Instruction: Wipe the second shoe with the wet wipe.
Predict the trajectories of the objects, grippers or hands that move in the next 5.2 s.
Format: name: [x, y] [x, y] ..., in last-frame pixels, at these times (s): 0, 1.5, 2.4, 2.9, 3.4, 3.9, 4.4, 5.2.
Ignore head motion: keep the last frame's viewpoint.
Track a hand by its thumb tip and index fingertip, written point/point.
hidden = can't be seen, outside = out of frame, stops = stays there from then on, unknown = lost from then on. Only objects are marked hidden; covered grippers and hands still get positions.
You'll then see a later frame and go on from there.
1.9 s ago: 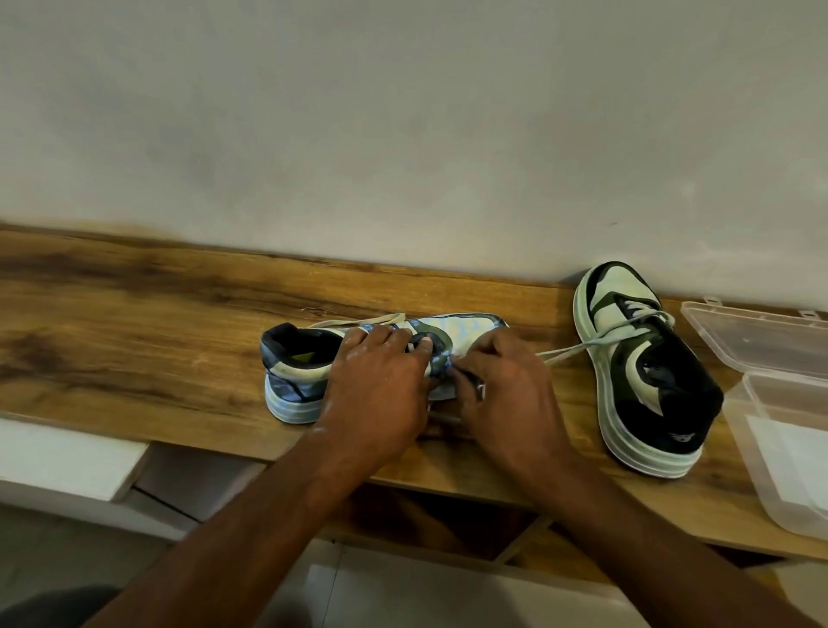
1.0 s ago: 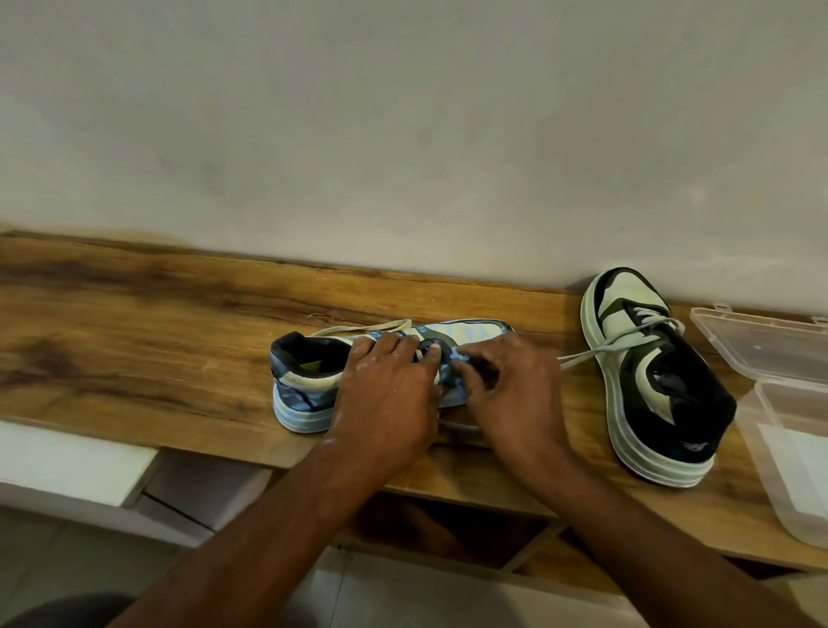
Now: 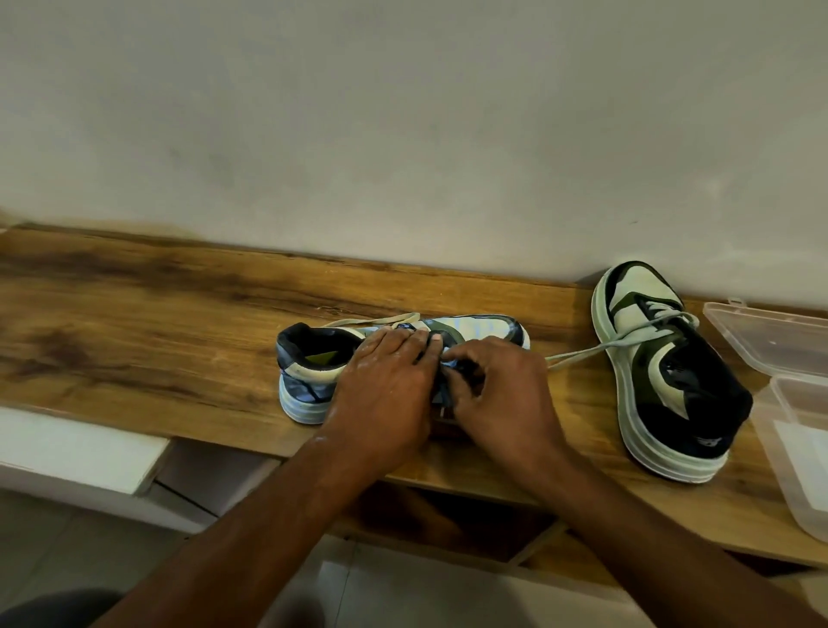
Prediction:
green, cream and black sneaker: [401, 363] [398, 360] [398, 363] [410, 354] [417, 356] stops
blue wet wipe: [449, 364] [465, 346] [477, 350] [469, 383] [488, 379] [499, 368] [480, 365] [491, 366]
left hand: [437, 387]/[442, 322] [428, 381]/[443, 313] [416, 388]/[454, 339] [468, 425]/[458, 339] [485, 413]/[462, 341] [486, 414]/[460, 346] [488, 415]/[468, 346] [491, 416]/[470, 347]
right hand: [447, 371]/[438, 355] [472, 353]/[472, 343] [479, 360]/[473, 339] [467, 385]/[455, 369] [495, 380]/[476, 370] [504, 370]/[489, 356] [483, 371]/[472, 355] [495, 375]/[481, 365]

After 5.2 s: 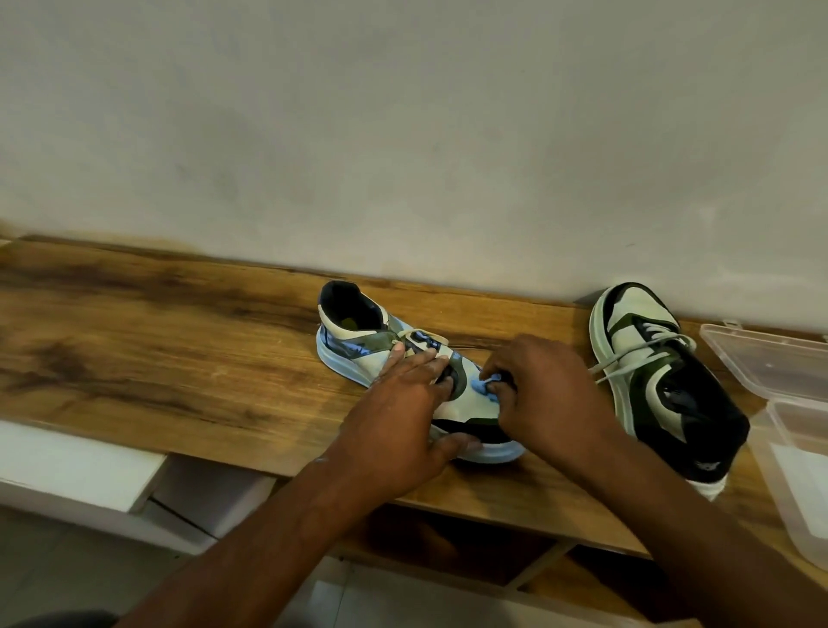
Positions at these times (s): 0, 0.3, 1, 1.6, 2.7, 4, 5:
blue wet wipe: [486, 385] [488, 394] [464, 400] [472, 420] [518, 404] [464, 430] [531, 398]
left hand: [486, 435]/[467, 365] [486, 436]/[467, 364] [474, 432]/[479, 368] [467, 435]/[476, 372] [475, 432]/[466, 360] [454, 423]/[463, 357] [467, 422]/[463, 359]
right hand: [491, 393]/[477, 383] [494, 406]/[481, 397] [462, 415]/[450, 409] [464, 440]/[460, 426] [512, 426]/[523, 418] [468, 467]/[463, 442] [522, 412]/[524, 397]

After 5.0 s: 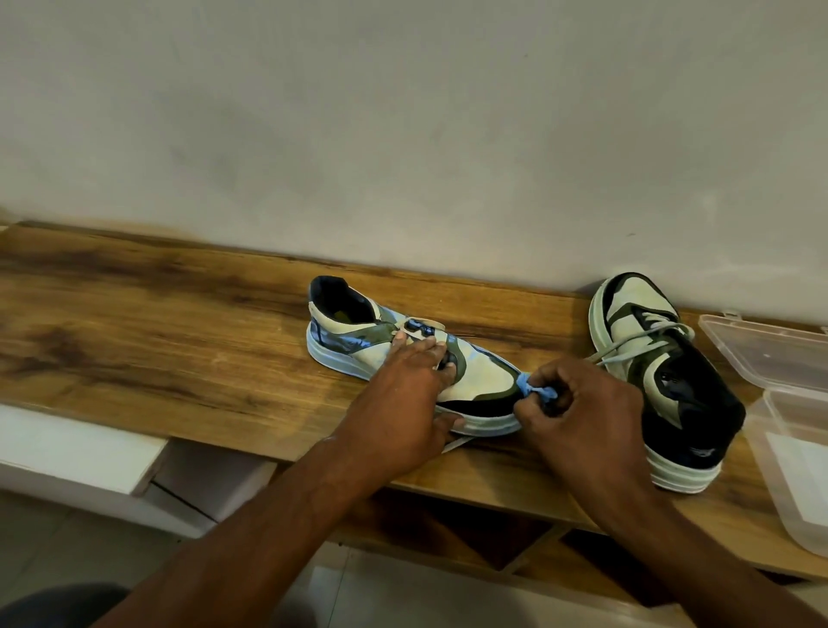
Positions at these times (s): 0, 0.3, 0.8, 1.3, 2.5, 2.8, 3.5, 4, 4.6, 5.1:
green, cream and black sneaker: [415, 361] [421, 360] [432, 365] [453, 362] [460, 346] [459, 346] [467, 343] stops
blue wet wipe: [534, 387] [535, 388] [534, 394] [523, 420] [458, 425] [485, 380] [458, 411] [466, 398] [492, 369] [491, 371]
left hand: [470, 410]/[466, 348] [459, 417]/[467, 356] [478, 446]/[483, 365] [454, 437]/[482, 360] [462, 444]/[449, 356] [473, 447]/[452, 354] [469, 438]/[454, 349] [477, 438]/[454, 344] [478, 438]/[457, 353] [479, 438]/[458, 354]
right hand: [525, 402]/[527, 387] [527, 405]/[529, 389] [523, 400]/[531, 398] [517, 420]/[524, 419] [460, 443]/[454, 429] [483, 391]/[481, 379] [458, 429]/[452, 416] [468, 410]/[460, 397] [492, 380]/[484, 366] [492, 384]/[480, 370]

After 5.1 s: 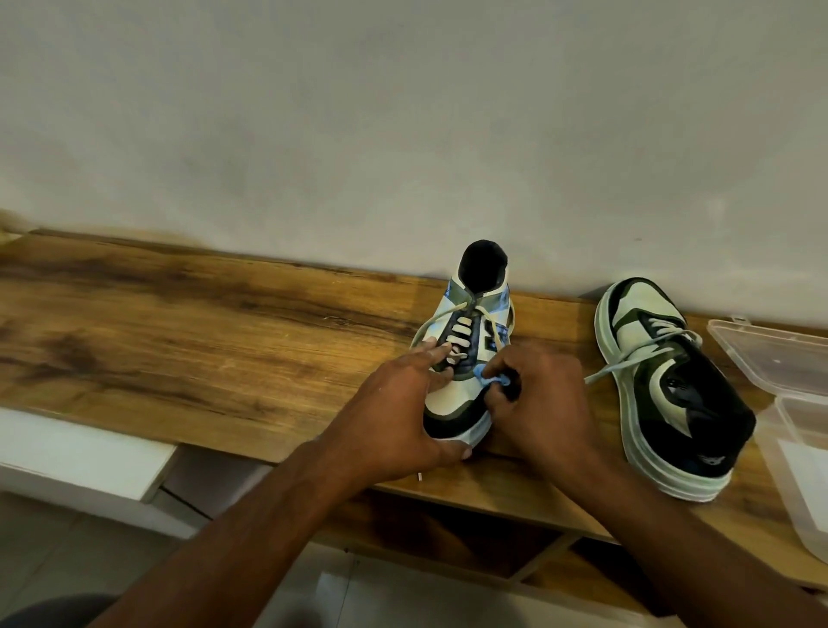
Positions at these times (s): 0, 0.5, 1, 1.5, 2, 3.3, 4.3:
blue wet wipe: [490, 377] [481, 379] [471, 387] [463, 383] [453, 395] [451, 406] [445, 389]
left hand: [478, 444]/[458, 359] [479, 444]/[462, 361] [478, 444]/[461, 360] [478, 448]/[466, 355] [472, 453]/[456, 346] [454, 450]/[448, 352] [430, 449]/[443, 361]
right hand: [491, 390]/[479, 375] [483, 392]/[470, 375] [477, 401]/[459, 386] [465, 393]/[449, 373] [466, 400]/[441, 395] [455, 424]/[448, 407] [449, 419]/[447, 406]

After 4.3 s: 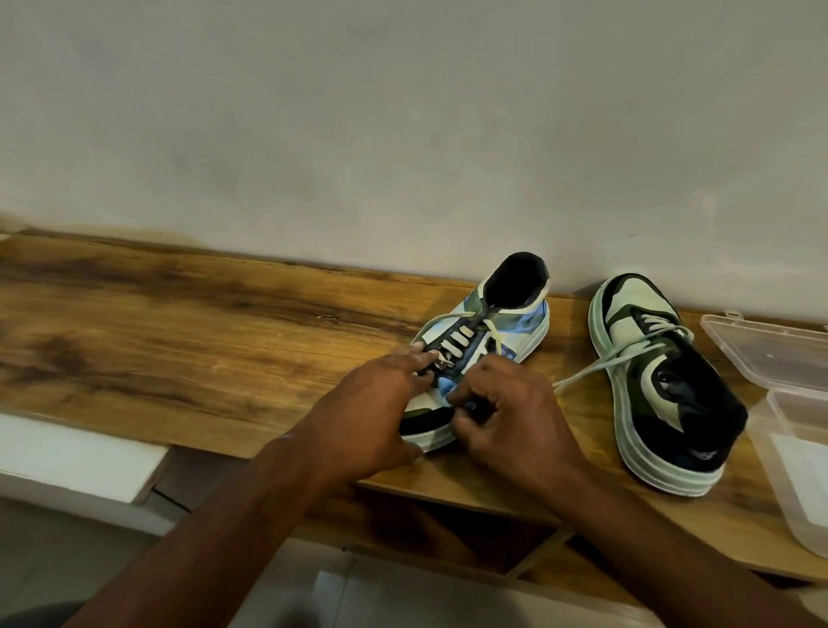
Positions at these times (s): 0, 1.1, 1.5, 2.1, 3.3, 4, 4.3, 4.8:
blue wet wipe: [449, 387] [515, 347] [465, 355] [490, 333] [468, 371] [486, 363] [474, 374] [516, 338]
left hand: [435, 448]/[447, 359] [458, 408]/[431, 344] [453, 405]/[431, 337] [454, 406]/[432, 338] [448, 405]/[425, 335] [451, 404]/[425, 332] [446, 403]/[423, 336] [420, 415]/[405, 348]
right hand: [454, 417]/[452, 404] [519, 353]/[514, 336] [472, 379]/[463, 357] [501, 344]/[488, 323] [477, 401]/[466, 387] [494, 384]/[490, 377] [479, 398]/[470, 384] [529, 353]/[521, 338]

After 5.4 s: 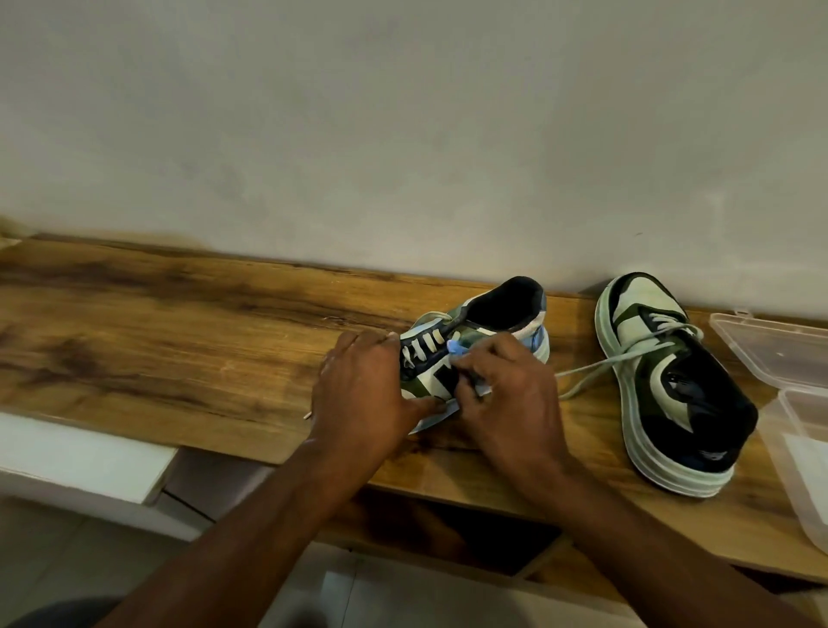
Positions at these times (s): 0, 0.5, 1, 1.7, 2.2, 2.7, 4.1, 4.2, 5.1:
blue wet wipe: [458, 348] [493, 337] [499, 332] [443, 338] [470, 334] [484, 335] [551, 338] [545, 338] [518, 344]
left hand: [452, 394]/[406, 340] [447, 395]/[405, 344] [448, 394]/[405, 350] [444, 394]/[404, 344] [463, 395]/[420, 345] [464, 397]/[421, 343] [429, 411]/[414, 348] [431, 408]/[414, 344] [473, 409]/[500, 325]
right hand: [461, 381]/[453, 358] [495, 361]/[490, 341] [492, 359]/[484, 338] [455, 366]/[444, 346] [485, 346]/[474, 325] [494, 353]/[486, 334] [555, 352]/[555, 340] [539, 360]/[541, 346] [515, 362]/[515, 337]

